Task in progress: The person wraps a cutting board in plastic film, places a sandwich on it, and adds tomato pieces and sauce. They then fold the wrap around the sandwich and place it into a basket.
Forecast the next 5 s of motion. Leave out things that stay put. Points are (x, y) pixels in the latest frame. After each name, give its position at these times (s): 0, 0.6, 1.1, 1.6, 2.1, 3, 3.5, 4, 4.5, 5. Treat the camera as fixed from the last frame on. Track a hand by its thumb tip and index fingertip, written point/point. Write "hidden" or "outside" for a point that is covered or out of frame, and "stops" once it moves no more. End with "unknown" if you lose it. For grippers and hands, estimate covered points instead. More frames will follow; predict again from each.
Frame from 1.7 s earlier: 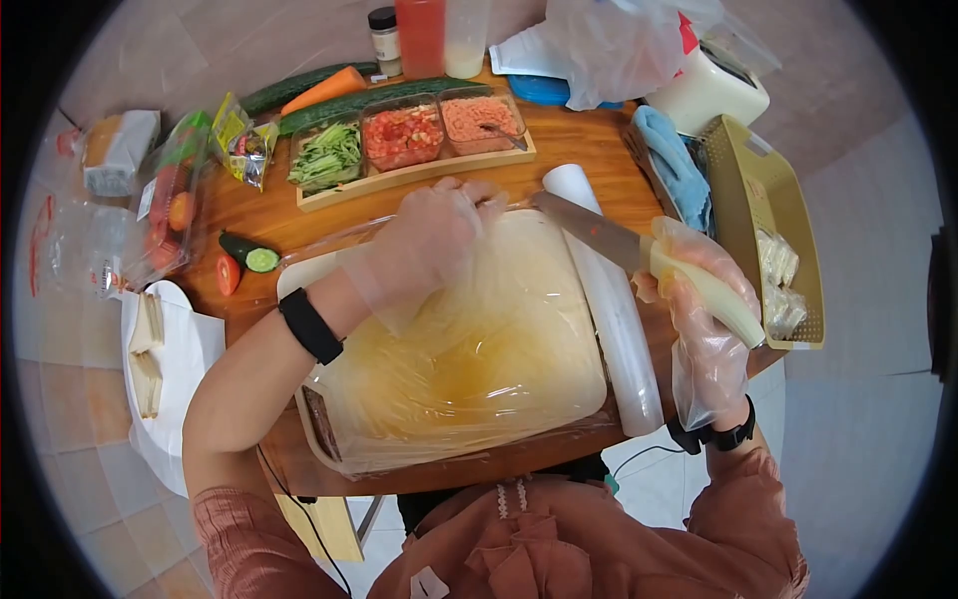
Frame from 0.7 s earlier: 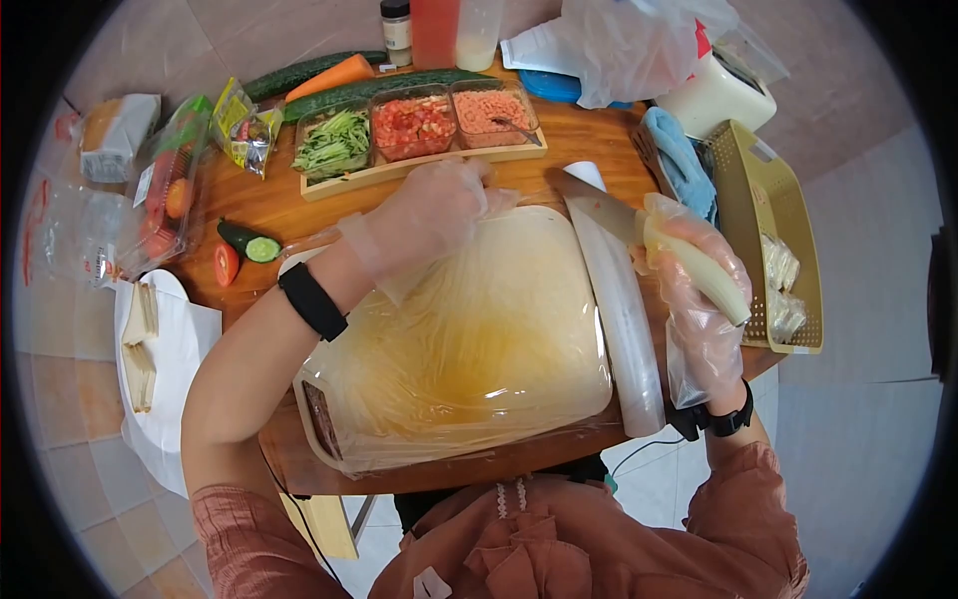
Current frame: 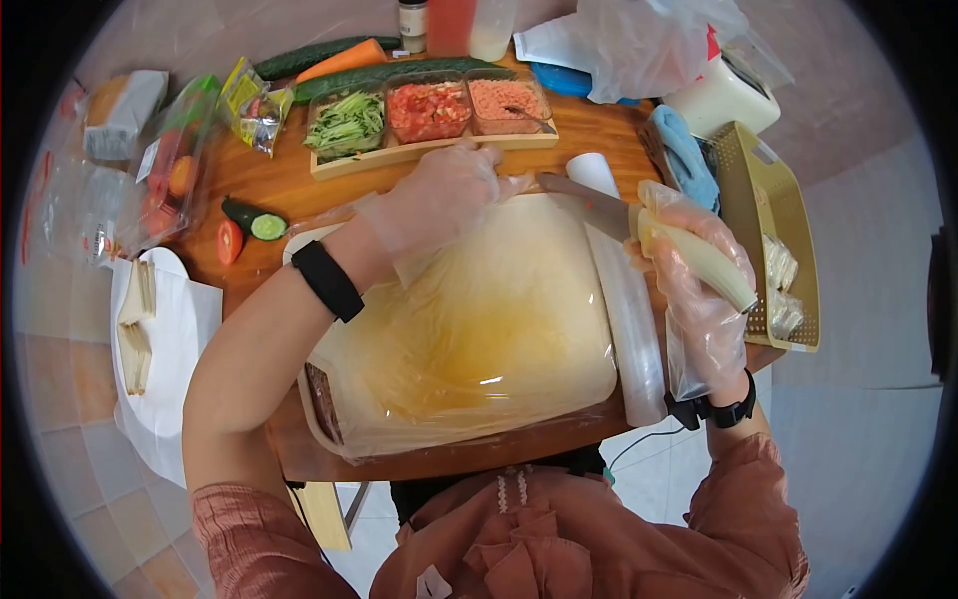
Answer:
knife with cream handle: (641, 226) (626, 224) (624, 244) (628, 259) (630, 270) (636, 287) (639, 297) (647, 311) (650, 322) (654, 340)
left hand: (494, 190)/(521, 179) (494, 195)/(516, 178) (485, 193)/(522, 175) (488, 194)/(521, 177) (486, 192)/(518, 177) (471, 189)/(525, 174) stops
right hand: (653, 248)/(654, 219) (636, 252)/(640, 217) (632, 273)/(636, 240) (637, 284)/(639, 254) (637, 292)/(641, 264) (643, 309)/(651, 285) (643, 320)/(653, 296) (649, 335)/(656, 308) (655, 346)/(660, 326) (658, 364)/(662, 345)

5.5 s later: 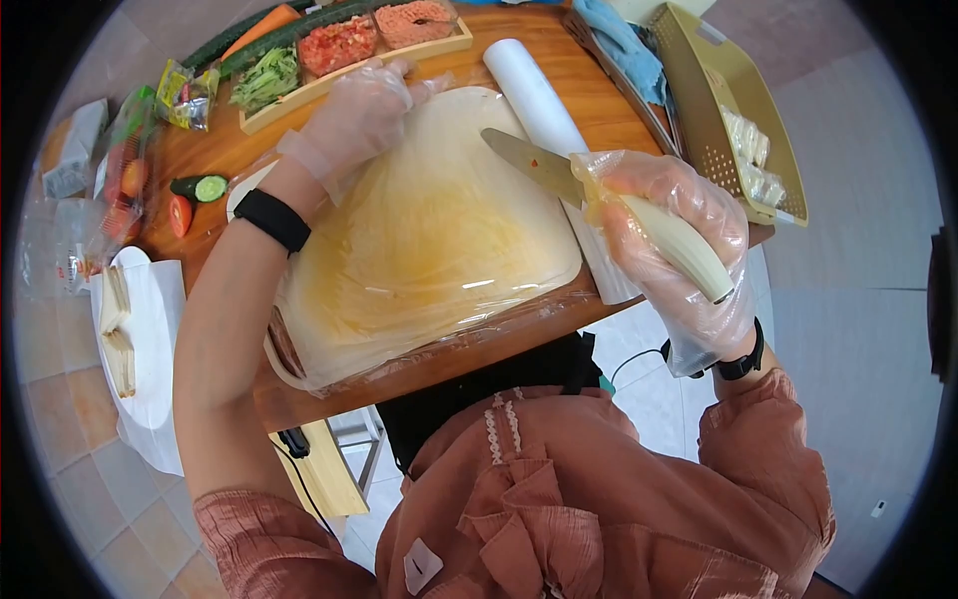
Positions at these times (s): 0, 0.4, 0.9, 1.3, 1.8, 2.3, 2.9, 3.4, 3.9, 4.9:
knife with cream handle: (594, 192) (602, 208) (612, 232) (625, 260) (638, 291) (650, 321) (659, 353) (667, 381) (667, 387) (658, 397)
left hand: (397, 99)/(440, 77) (400, 96)/(440, 77) (397, 95)/(442, 76) (394, 94)/(441, 79) (396, 96)/(438, 79) (399, 93)/(438, 79) (403, 92)/(437, 78) (400, 92)/(443, 76) (393, 92)/(439, 75) (412, 101)/(420, 89)
right hand: (610, 217)/(611, 198) (618, 239)/(619, 216) (631, 263)/(629, 236) (641, 295)/(640, 268) unknown

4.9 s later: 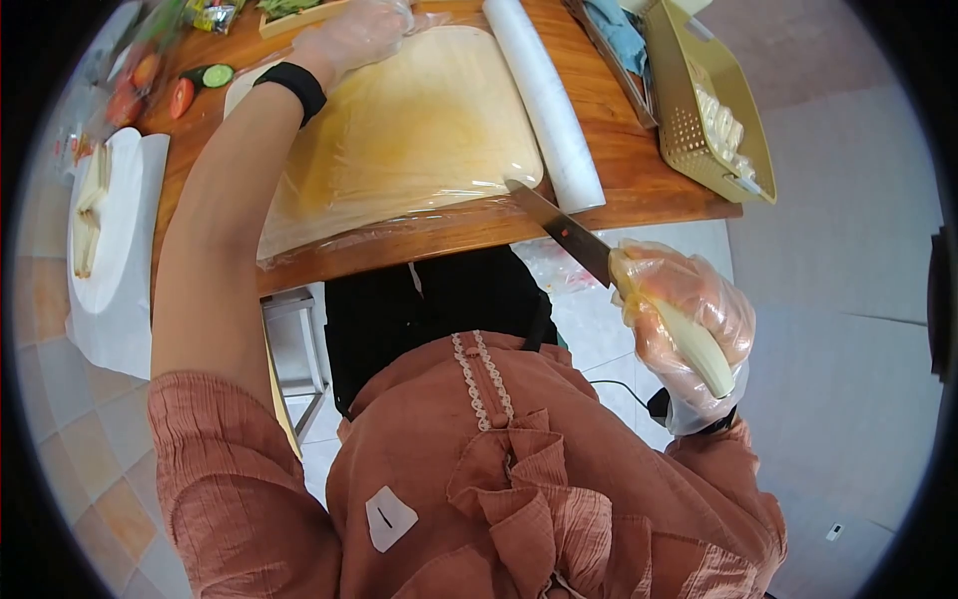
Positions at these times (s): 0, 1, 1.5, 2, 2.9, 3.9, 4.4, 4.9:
knife with cream handle: (618, 273) (633, 296) (640, 308) (649, 150) (620, 129) stops
sheet of clear plastic film: (397, 141) (397, 140) (397, 136) (393, 131) (435, 114) (407, 126) stops
left hand: (414, 29)/(423, 24) (417, 26)/(417, 24) (395, 24)/(441, 15) (392, 13)/outside (372, 84)/(397, 42) (478, 263)/(482, 188) (468, 265)/(478, 190) (467, 266)/(477, 191)

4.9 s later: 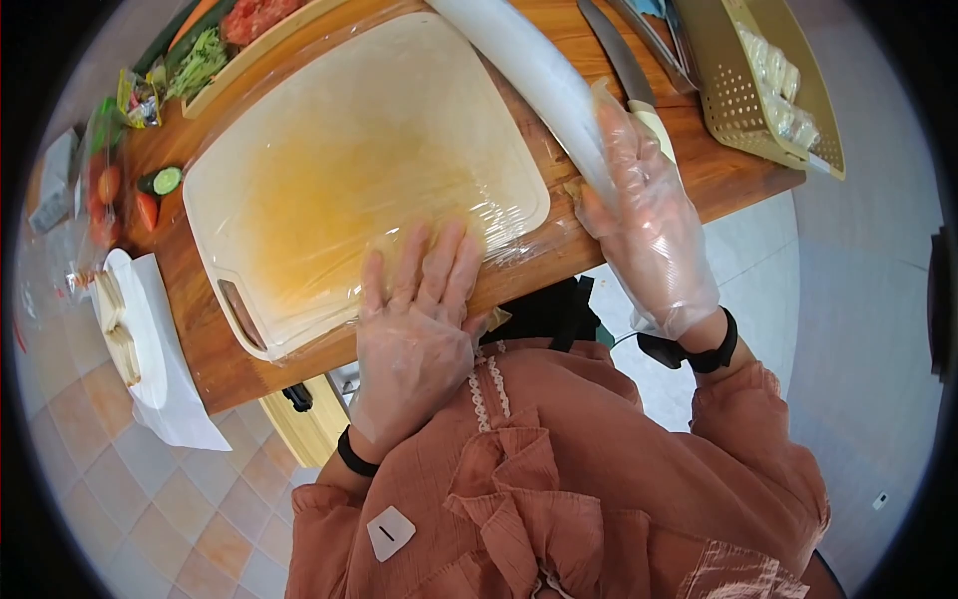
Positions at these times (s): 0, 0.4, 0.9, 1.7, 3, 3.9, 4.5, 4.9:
roll of plastic wrap: (551, 87) (554, 86) (558, 82) (555, 71) (542, 70) (555, 66) (560, 50) (565, 40)
left hand: (479, 318)/(470, 239) (480, 317)/(470, 240) (476, 323)/(466, 245) (481, 332)/(484, 260) (366, 164)/(333, 68) (393, 161)/(348, 68) (398, 162)/(349, 67) (403, 161)/(348, 66)
right hand: (598, 194)/(604, 101) (602, 195)/(605, 98) (608, 188)/(606, 90) (602, 193)/(623, 84) (561, 127)/(572, 22) (569, 107)/(527, 13) (585, 92)/(545, 5) (599, 73)/(560, 10)

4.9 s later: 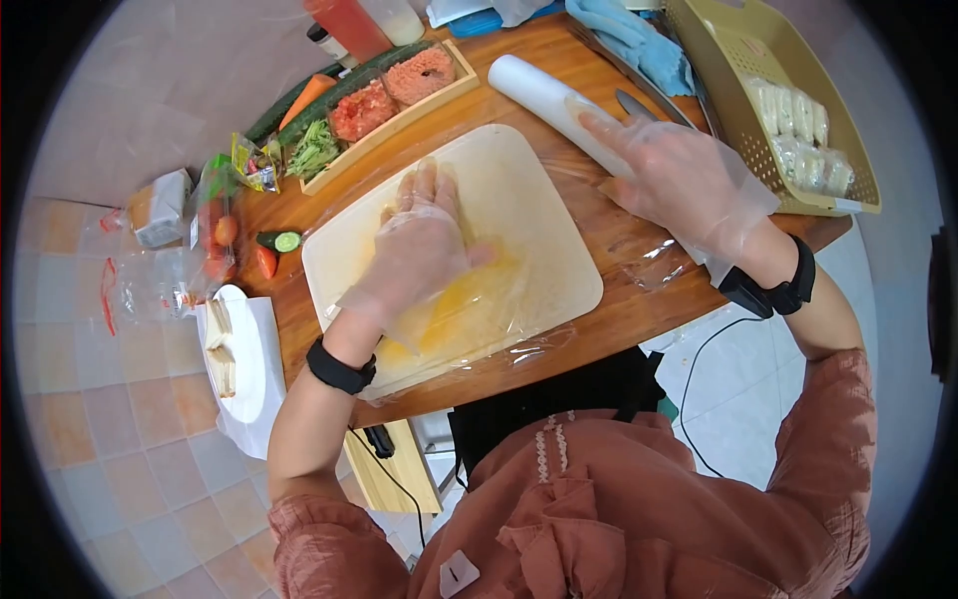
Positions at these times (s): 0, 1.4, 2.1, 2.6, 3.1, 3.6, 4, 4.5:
roll of plastic wrap: (605, 142) (615, 114) (622, 105) (659, 99) (651, 134) (607, 148) stops
sheet of clear plastic film: (452, 259) (444, 263) (440, 265) (447, 261) (439, 266) (434, 270) (442, 277) (422, 300)
left hand: (488, 252)/(440, 170) (490, 253)/(445, 173) (484, 249)/(443, 180) (493, 250)/(447, 176) (476, 204)/(439, 173) (433, 186)/(436, 179) (417, 182)/(408, 178) (377, 154)/(382, 144)
right hand: (632, 170)/(593, 120) (634, 142)/(608, 81) (633, 130)/(609, 76) (670, 129)/(664, 59) (657, 151)/(656, 96) (614, 168)/(628, 109) (640, 190)/(633, 125) (611, 338)/(586, 326)

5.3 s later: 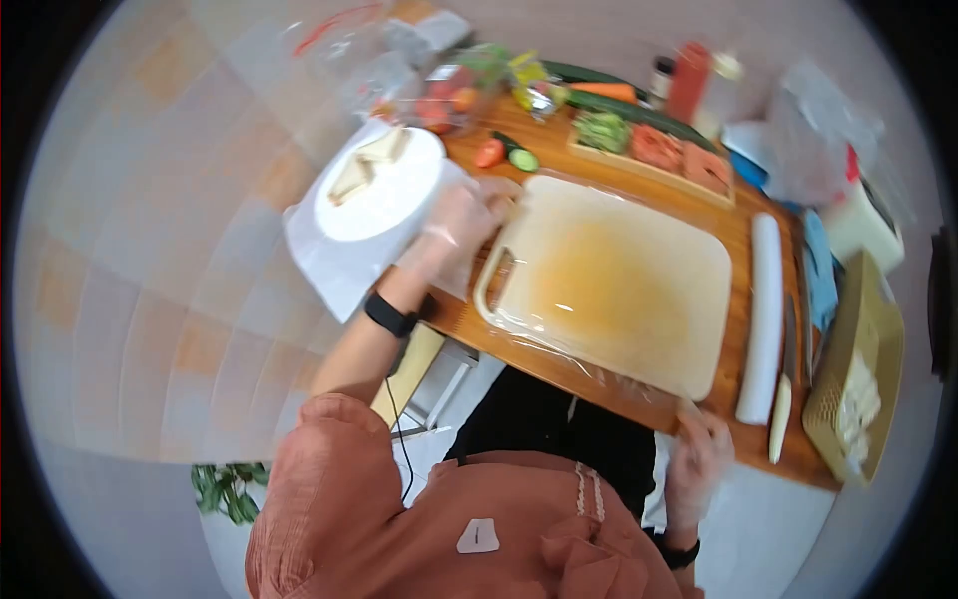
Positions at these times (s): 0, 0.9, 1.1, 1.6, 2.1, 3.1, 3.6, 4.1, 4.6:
sheet of clear plastic film: (606, 289) (593, 271) (600, 277) (607, 278) (601, 275) (617, 284) (623, 286) (639, 289) (646, 288)
triangular white bread sandwich: (350, 178) (350, 178) (356, 176) (338, 173) (402, 188) (396, 180) (422, 157) (611, 240) (624, 253)
left hand: (503, 202)/(515, 194) (351, 189)/(336, 167) (354, 186)/(347, 175) (340, 191)/(343, 180) (399, 215)/(391, 180) (383, 197)/(392, 186) (402, 180)/(416, 169) (581, 256)/(592, 241) (589, 263)/(595, 240)
right hand: (681, 436)/(685, 409) (670, 398)/(665, 379) (675, 397)/(671, 377) (676, 388)/(673, 368) (674, 397)/(676, 373) (660, 400)/(666, 385) stops

